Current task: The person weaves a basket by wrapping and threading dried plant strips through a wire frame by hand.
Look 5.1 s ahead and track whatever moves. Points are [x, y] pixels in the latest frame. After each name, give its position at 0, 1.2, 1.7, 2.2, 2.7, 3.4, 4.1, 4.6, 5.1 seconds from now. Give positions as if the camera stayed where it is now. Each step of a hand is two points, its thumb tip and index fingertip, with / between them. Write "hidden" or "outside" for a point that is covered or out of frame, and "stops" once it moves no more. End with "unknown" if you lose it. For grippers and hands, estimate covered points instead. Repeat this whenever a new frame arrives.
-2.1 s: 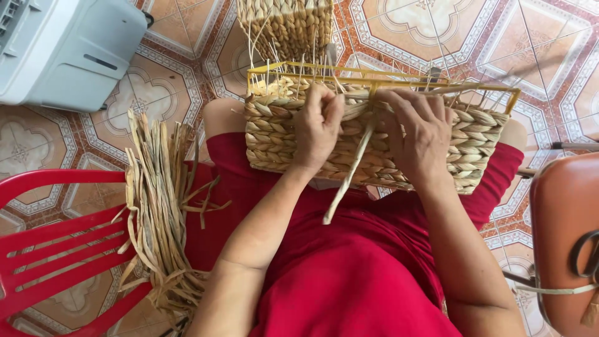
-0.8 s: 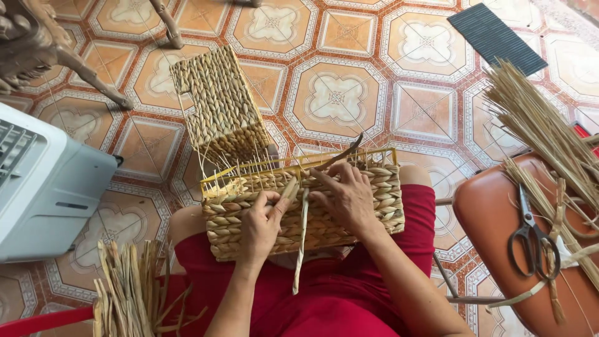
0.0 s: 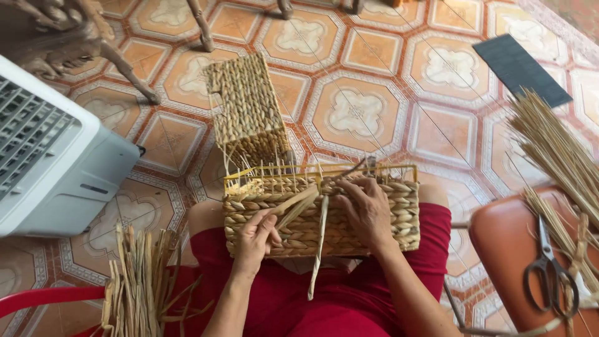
woven basket with yellow wire frame: [322, 213] [336, 207] [346, 210] [341, 200] [343, 198] [339, 194] [327, 194] [335, 201] [323, 203]
long dried plant strip: [304, 195] [251, 216] [251, 216] [251, 216] [275, 205] [306, 207] [286, 233] stops
left hand: [274, 219]/[283, 216] [234, 222]/[227, 204] [259, 243]/[235, 218] [344, 231]/[325, 182] [285, 179]/[298, 174] [303, 187]/[294, 176] [156, 212]/[152, 209] [156, 253]/[154, 253] [150, 245]/[146, 241]
right hand: [340, 199]/[340, 183] [443, 186]/[444, 172] [430, 194]/[431, 188] [428, 180]/[441, 167] [330, 178]/[328, 170] [325, 180]/[317, 174] [363, 178]/[360, 176] [402, 196]/[393, 198] [384, 195]/[378, 190]

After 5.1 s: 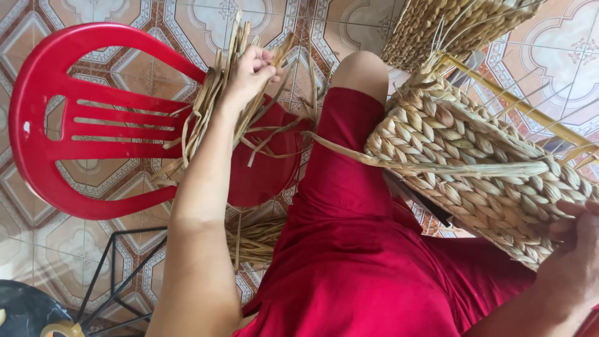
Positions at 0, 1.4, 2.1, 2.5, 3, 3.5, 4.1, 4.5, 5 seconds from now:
woven basket with yellow wire frame: [487, 164] [541, 183] [555, 197] [558, 195] [566, 189] [556, 188] [556, 191] [554, 188] [564, 190]
long dried plant strip: [426, 168] [426, 168] [488, 184] [498, 182] [492, 129] [563, 45] [458, 12] [372, 59] [496, 119]
long dried plant strip: [262, 84] hidden [383, 95] [391, 91] [362, 84] [371, 104] [377, 105] [353, 108] [400, 56]
left hand: [270, 68]/[269, 61] [446, 140]/[472, 114] [545, 171]/[550, 157] [524, 177]/[541, 150] [505, 132]/[507, 121] [543, 143]/[540, 142] [508, 113]/[523, 90] [500, 131]/[500, 107] [508, 131]/[526, 110]
right hand: [589, 221]/[584, 208] [590, 183]/outside [546, 192]/[561, 199] [572, 152]/[581, 151] [531, 159]/[552, 142] [571, 156]/[579, 150] [534, 148]/[541, 134] [543, 137]/[559, 130] [514, 139]/[536, 126]

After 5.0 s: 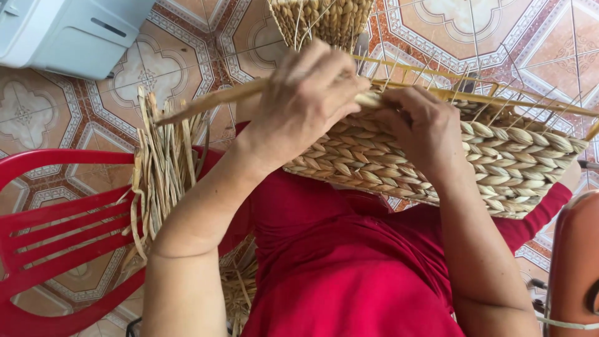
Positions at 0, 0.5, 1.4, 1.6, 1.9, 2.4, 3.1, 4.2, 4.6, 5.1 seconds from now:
woven basket with yellow wire frame: [435, 142] [433, 141] [434, 143] [430, 140] [424, 143] [432, 143] [428, 138] [415, 149] [412, 148] [427, 145]
long dried plant strip: [367, 99] [225, 99] [255, 151] [352, 118] [294, 91] [325, 4] [211, 107] [199, 81] [198, 85] [199, 166]
long dried plant strip: [243, 91] [314, 87] [259, 116] [254, 117] [279, 148] [309, 155] [308, 159] [288, 80] [286, 108] [300, 102]
left hand: [362, 114]/[365, 92] [386, 105]/[380, 98] [342, 115]/[342, 104] [330, 112]/[337, 103] [282, 83]/[292, 101] [369, 100]/[375, 100] [321, 108]/[307, 97] [343, 99]/[336, 102] [357, 93]/[349, 84] [346, 97]/[344, 93]
right hand: [378, 115]/[387, 98] [405, 102]/[413, 91] [385, 98]/[399, 87] [389, 107]/[394, 95] [356, 117]/[361, 99] [383, 105]/[387, 90] [367, 93]/[375, 88] [356, 102]/[360, 88] [367, 103]/[367, 92] [369, 94]/[369, 85]

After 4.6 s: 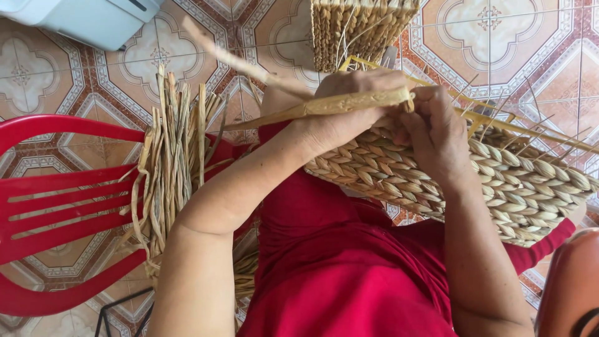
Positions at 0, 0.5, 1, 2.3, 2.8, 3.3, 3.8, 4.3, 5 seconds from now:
woven basket with yellow wire frame: [449, 164] [463, 163] [466, 161] [449, 164] [451, 164] [448, 164] stops
long dried plant strip: [248, 67] [233, 150] [374, 129] [347, 43] [301, 50] [235, 101] [274, 68] [245, 63] [331, 192]
long dried plant strip: [328, 105] [343, 101] [370, 107] [258, 107] [246, 158] [305, 146] [320, 124] [336, 101] [314, 53]
left hand: [404, 102]/[398, 92] [391, 103]/[389, 100] [360, 110]/[359, 93] [370, 109]/[355, 105] [372, 116]/[366, 112] [321, 105]/[308, 101] [355, 116]/[353, 106] [330, 105]/[333, 100] [346, 129]/[332, 124]
right hand: [410, 113]/[413, 102] [412, 105]/[413, 96] [396, 108]/[395, 102] [381, 100]/[384, 98] [378, 100]/[379, 93] [368, 111]/[374, 99] [375, 98]/[383, 95] [363, 107]/[364, 96] [365, 98]/[370, 93]

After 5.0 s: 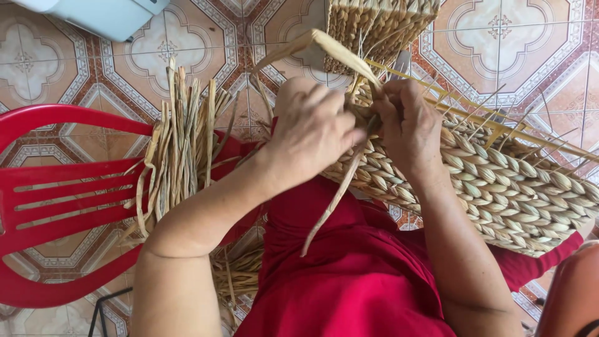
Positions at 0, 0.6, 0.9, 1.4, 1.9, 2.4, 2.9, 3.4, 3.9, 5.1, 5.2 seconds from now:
long dried plant strip: [339, 192] [306, 186] [321, 162] [286, 194] [347, 86] [349, 43] [378, 41] [378, 76] [333, 68] [374, 86] [364, 77]
long dried plant strip: [332, 47] [326, 53] [344, 91] [292, 103] [342, 100] [347, 120] [314, 140] [325, 141] [325, 141] [368, 133] [364, 128]
left hand: [358, 128]/[343, 122] [379, 121]/[383, 110] [354, 98]/[344, 63] [341, 110]/[352, 87] [351, 89]/[333, 77] [346, 103]/[344, 99] [355, 86]/[367, 76] [337, 72]/[350, 73] [314, 69]/[325, 66] [368, 161]/[363, 144] [358, 151]/[354, 138]
right hand: [381, 97]/[387, 92] [384, 90]/[383, 82] [374, 101]/[376, 91] [381, 89]/[387, 86] [356, 105]/[361, 90] [373, 93]/[374, 86] [367, 114]/[366, 95] [453, 152]/[441, 146] [481, 176]/[469, 178] [383, 108]/[379, 89] [369, 98]/[368, 79]

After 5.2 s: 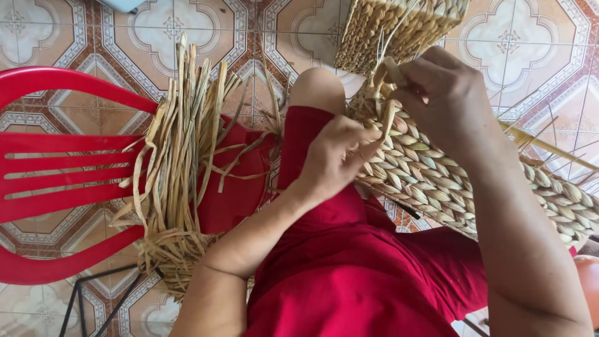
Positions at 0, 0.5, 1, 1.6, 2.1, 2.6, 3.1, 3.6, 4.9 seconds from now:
woven basket with yellow wire frame: [468, 173] [457, 164] [456, 158] [442, 167] [442, 171] [440, 174] [438, 174] [434, 170] [551, 251]
long dried plant strip: [393, 71] [387, 67] [364, 80] [357, 96] [368, 100] hidden hidden hidden hidden
long dried plant strip: [387, 122] [351, 146] [351, 146] [351, 146] [351, 146] [365, 122] [253, 131] hidden [550, 326]
left hand: [376, 145]/[373, 132] [377, 78]/[381, 71] [364, 74]/[373, 70] [358, 84]/[366, 80] [360, 97]/[366, 94] [377, 124]/[355, 115] [388, 101]/[377, 99] [351, 97]/[346, 94] outside
right hand: [395, 92]/[397, 73] [380, 86]/[404, 85] [378, 87]/[390, 83] [402, 99]/[388, 98] [414, 111]/[408, 105] [410, 110]/[401, 108] [403, 113]/[399, 107] [400, 111]/[392, 112] outside

